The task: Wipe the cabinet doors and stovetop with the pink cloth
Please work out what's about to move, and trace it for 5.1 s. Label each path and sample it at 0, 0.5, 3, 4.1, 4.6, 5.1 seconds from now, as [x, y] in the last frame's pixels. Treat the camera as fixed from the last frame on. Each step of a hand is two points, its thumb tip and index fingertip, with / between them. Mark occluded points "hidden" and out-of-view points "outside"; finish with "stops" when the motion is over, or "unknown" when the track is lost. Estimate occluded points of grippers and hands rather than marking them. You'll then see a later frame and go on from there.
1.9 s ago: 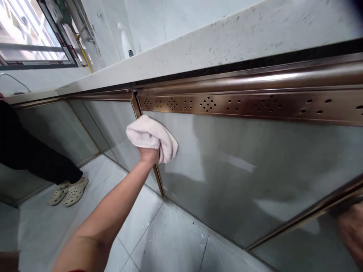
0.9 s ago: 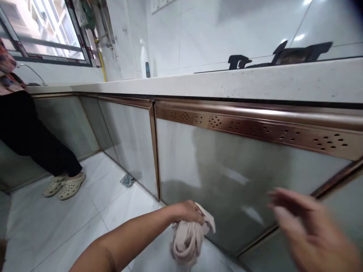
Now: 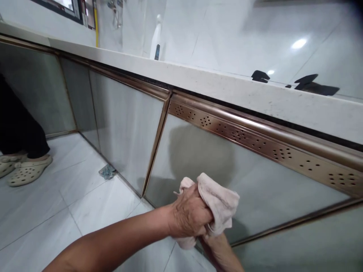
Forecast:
pink cloth: [213, 204] [228, 222] [191, 140] [181, 142] [200, 147] [226, 155]
left hand: [212, 225]/[223, 225] [210, 256]/[227, 256] [187, 185]/[191, 193] [186, 189]/[189, 192] [185, 192]/[188, 198] [181, 186]/[183, 193]
right hand: [199, 232]/[195, 209] [247, 219]/[248, 206] [173, 137]/[169, 139] [165, 137]/[158, 129] unknown

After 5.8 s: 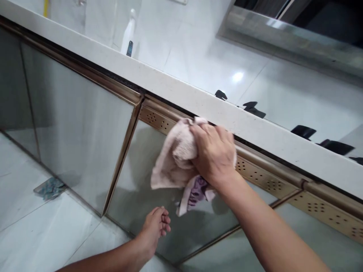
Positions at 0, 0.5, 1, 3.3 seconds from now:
pink cloth: [184, 160] [272, 250] [263, 270] outside
left hand: [166, 208]/[166, 215] [208, 271]/[198, 228] [215, 269]/[202, 265] outside
right hand: [194, 142]/[191, 129] [283, 228]/[294, 217] [307, 267]/[291, 261] outside

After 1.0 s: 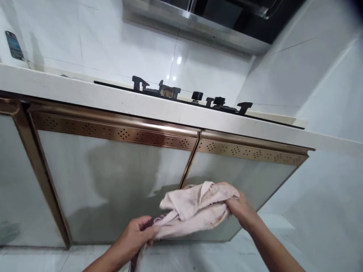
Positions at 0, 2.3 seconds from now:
pink cloth: [194, 209] [260, 183]
left hand: [163, 231]/[155, 234] [237, 213]/[228, 208]
right hand: [215, 191]/[211, 192] [275, 156]/[281, 147]

